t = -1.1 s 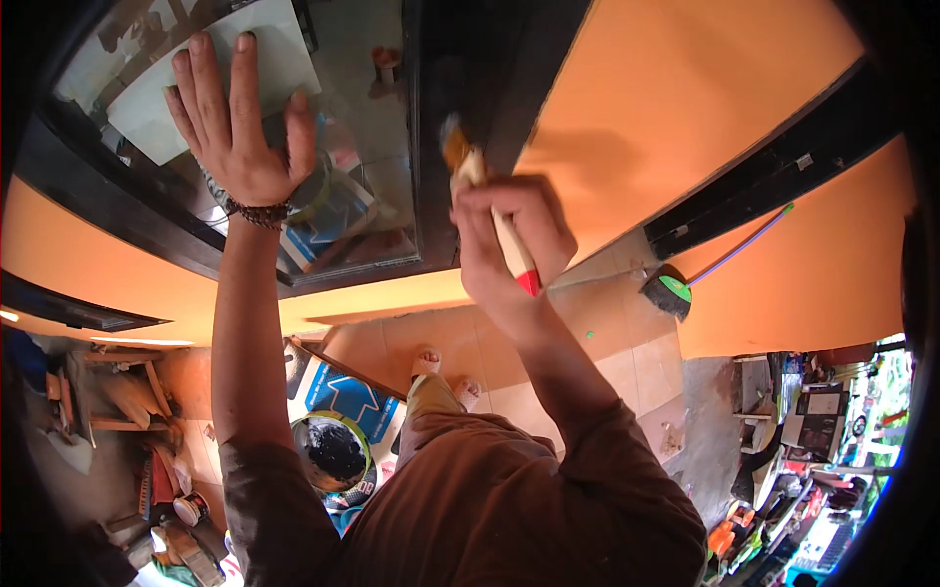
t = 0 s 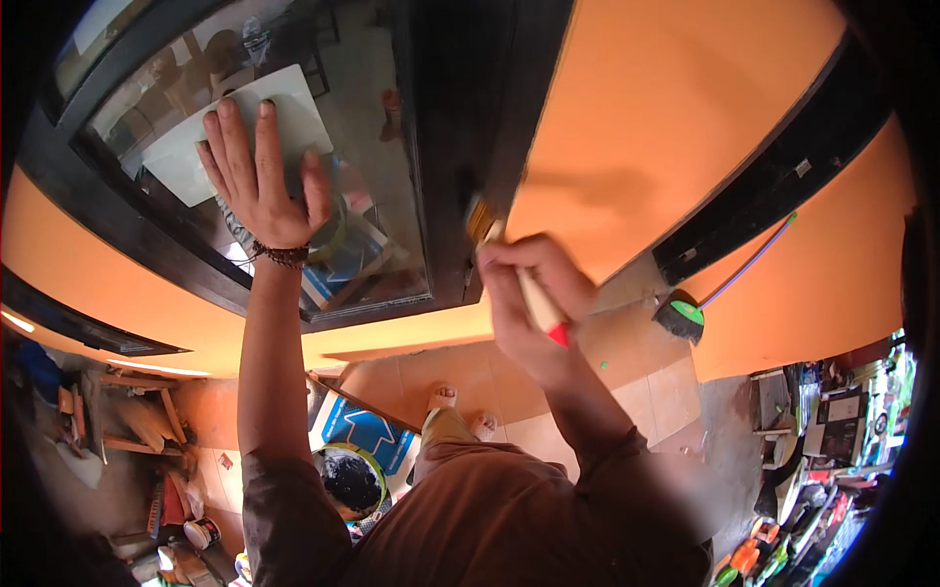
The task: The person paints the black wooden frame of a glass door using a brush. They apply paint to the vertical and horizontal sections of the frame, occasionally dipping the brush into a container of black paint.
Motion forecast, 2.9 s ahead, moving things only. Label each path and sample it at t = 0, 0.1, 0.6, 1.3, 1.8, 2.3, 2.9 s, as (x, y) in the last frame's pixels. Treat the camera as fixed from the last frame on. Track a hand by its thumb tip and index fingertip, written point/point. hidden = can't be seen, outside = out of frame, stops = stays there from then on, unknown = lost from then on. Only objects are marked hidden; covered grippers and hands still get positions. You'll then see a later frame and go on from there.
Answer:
wooden paintbrush with red tip: (517, 270) (519, 241) (555, 193) (676, 71) (646, 45) (659, 35) (518, 175)
right hand: (484, 253)/(493, 248) (483, 220)/(492, 215) (524, 173)/(539, 133) (574, 36)/(584, 28) (559, 55)/(579, 47) (532, 15)/(551, 9) (489, 167)/(493, 164)

